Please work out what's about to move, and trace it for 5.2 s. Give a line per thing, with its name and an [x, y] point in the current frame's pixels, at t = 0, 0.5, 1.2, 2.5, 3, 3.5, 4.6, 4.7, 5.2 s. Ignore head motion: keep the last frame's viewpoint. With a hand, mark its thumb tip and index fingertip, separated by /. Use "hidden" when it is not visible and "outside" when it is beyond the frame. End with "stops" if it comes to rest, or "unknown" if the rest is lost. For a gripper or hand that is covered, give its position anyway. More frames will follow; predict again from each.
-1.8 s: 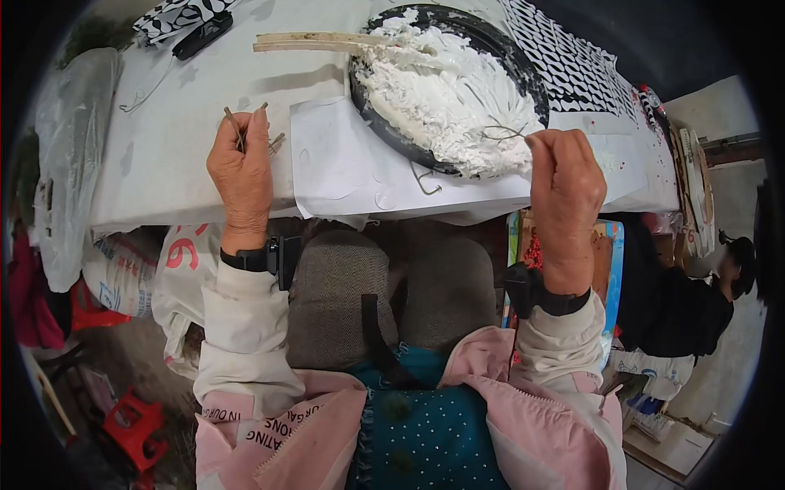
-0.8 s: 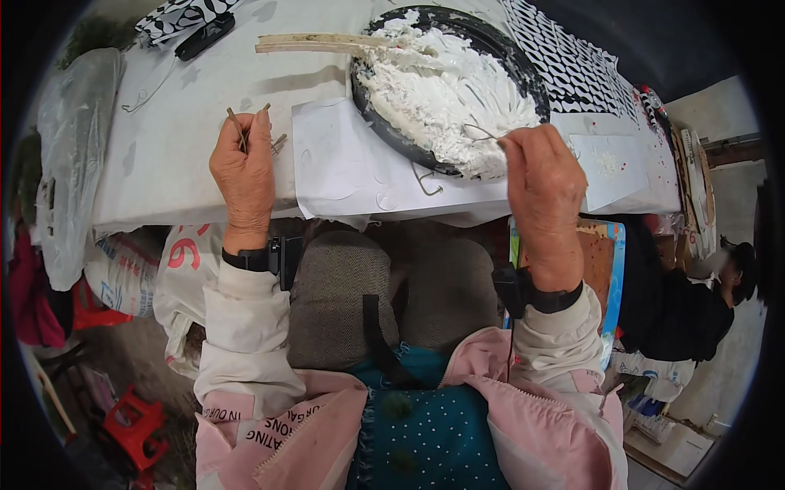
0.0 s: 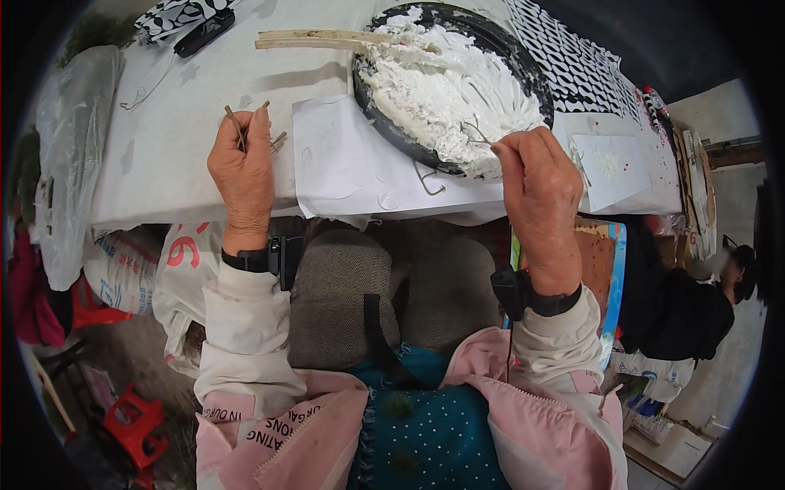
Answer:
thin forked twig: [478, 136] [480, 138] [502, 136] [522, 131] [502, 141] [487, 145] [517, 153] [512, 155] [527, 154]
right hand: [507, 146]/[512, 147] [502, 147]/[515, 148] [531, 139]/[535, 139] [546, 144]/[545, 141] [527, 145]/[531, 148] [515, 151]/[526, 154] [544, 141]/[549, 154] [539, 142]/[545, 156] [547, 147]/[553, 158]

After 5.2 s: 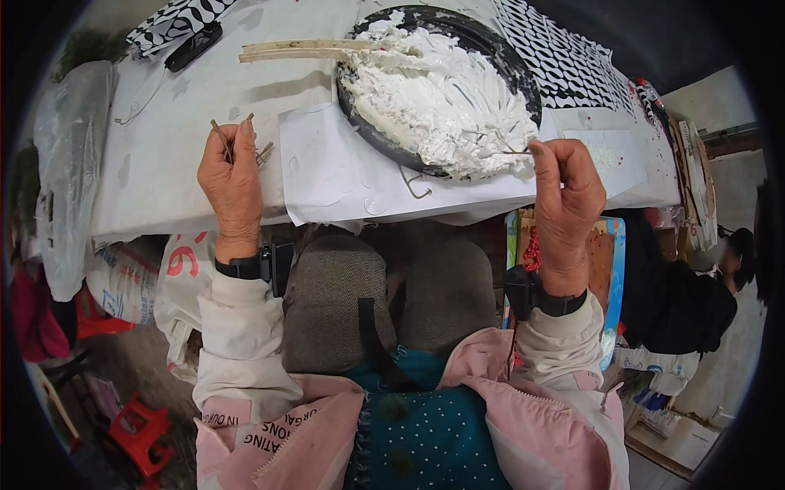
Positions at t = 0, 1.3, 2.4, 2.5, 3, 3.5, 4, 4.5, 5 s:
thin forked twig: [512, 152] [532, 137] [605, 166] [598, 162] [575, 150] [568, 150] [576, 157] stops
small bunch of brown twigs: [227, 141] [220, 142] [206, 144] [210, 142] [232, 136] [231, 138] [201, 126] hidden hidden
flat wooden stirring stick: [325, 50] [325, 50] [325, 50] [325, 50] [325, 50] [325, 50] [325, 50] [338, 58] [345, 59]
left hand: [246, 127]/[249, 136] [239, 126]/[244, 138] [219, 130]/[226, 140] [224, 129]/[231, 140] [247, 126]/[248, 137] [248, 126]/[249, 139] [223, 108]/[218, 126] [267, 58]/[265, 45] [267, 96]/[279, 58]
right hand: [532, 144]/[539, 154] [554, 149]/[560, 148] [611, 173]/[615, 175] [603, 170]/[607, 171] [563, 161]/[563, 162] [558, 159]/[554, 158] [543, 144]/[544, 144] stops

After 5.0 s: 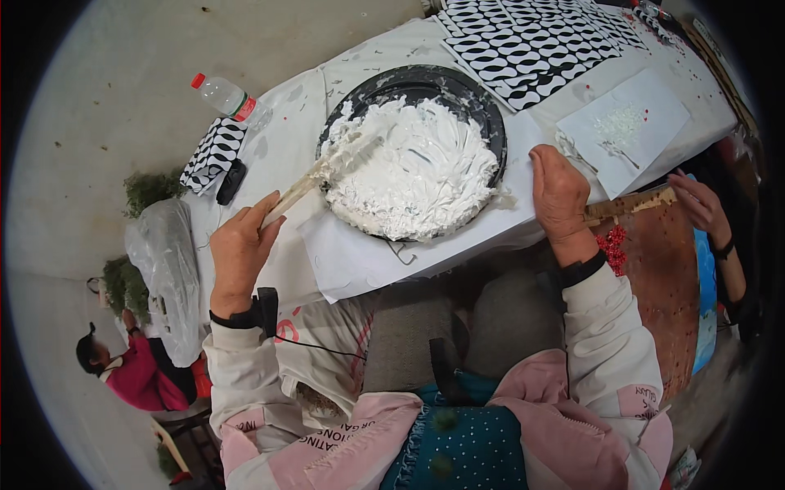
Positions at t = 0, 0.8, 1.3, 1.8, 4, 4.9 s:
flat wooden stirring stick: [318, 175] [339, 221] [339, 241] [310, 224] [324, 232] [292, 213]
left hand: [282, 221]/[275, 195] [306, 277]/[302, 250] [293, 288]/[294, 263] [236, 258]/[245, 248] [250, 267]/[260, 259] [227, 254]/[241, 249]

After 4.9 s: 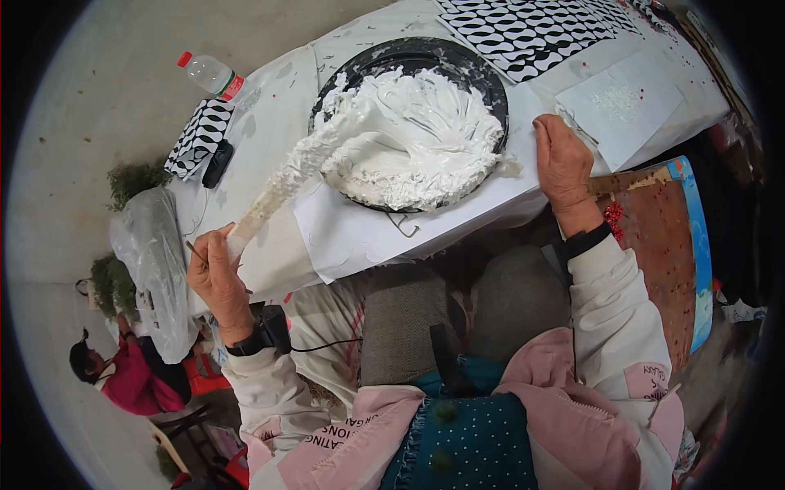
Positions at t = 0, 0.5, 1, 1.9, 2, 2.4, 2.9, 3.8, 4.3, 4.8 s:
small bunch of brown twigs: [196, 252] [220, 202] [233, 254] [353, 275] [349, 275] [276, 228] stops
thin forked twig: hidden hidden hidden [381, 317] [378, 313] [457, 180] [443, 161] [438, 164] [427, 156] [438, 123]
flat wooden stirring stick: [285, 184] [296, 149] [284, 180] stops
left hand: [214, 235]/[228, 230] [234, 192]/[249, 188] [238, 247]/[255, 229] [363, 287]/[387, 295] [360, 288]/[384, 295] [294, 228]/[308, 232] [297, 225]/[308, 230] [301, 229]/[307, 232] stops
right hand: [540, 124]/[540, 121] [541, 125]/[541, 121] [543, 124]/[543, 119] [395, 302]/[377, 289] [400, 302]/[382, 292] [503, 196]/[495, 184] [488, 171]/[484, 167] [480, 165]/[466, 160] [468, 152]/[457, 147] [478, 135]/[473, 129]

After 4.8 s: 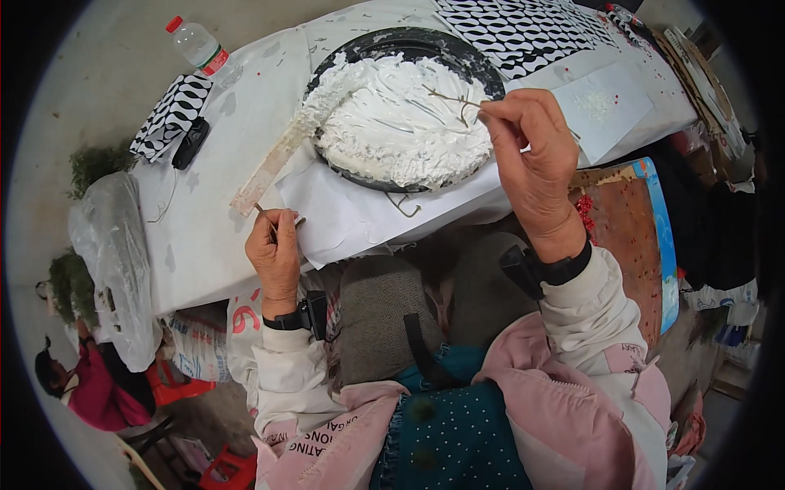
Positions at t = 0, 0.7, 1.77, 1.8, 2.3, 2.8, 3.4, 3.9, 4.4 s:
thin forked twig: [459, 102] [464, 121] [447, 135] [444, 137] [452, 132] [475, 106] [448, 136] [445, 140] [441, 136]
right hand: [494, 117]/[495, 110] [497, 129]/[495, 126] [479, 138]/[476, 135] [478, 140]/[475, 137] [490, 129]/[489, 126] [508, 117]/[509, 113] [482, 146]/[469, 139] [472, 158]/[458, 151] [477, 148]/[463, 143]

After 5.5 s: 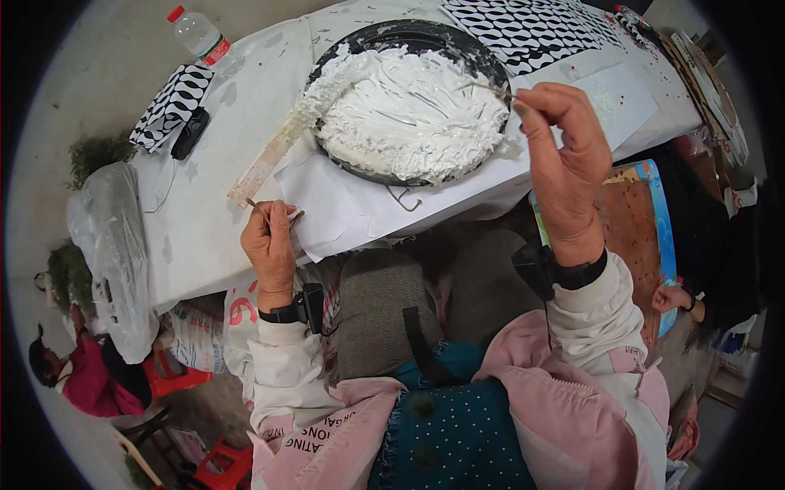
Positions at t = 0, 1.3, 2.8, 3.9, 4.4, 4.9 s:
thin forked twig: [495, 91] [442, 120] [458, 119] [586, 88] [596, 91] [586, 91]
right hand: [521, 109]/[522, 101] [471, 124]/[476, 123] [490, 127]/[488, 121] [613, 105]/[611, 105] [621, 107]/[618, 109] [614, 103]/[610, 110]

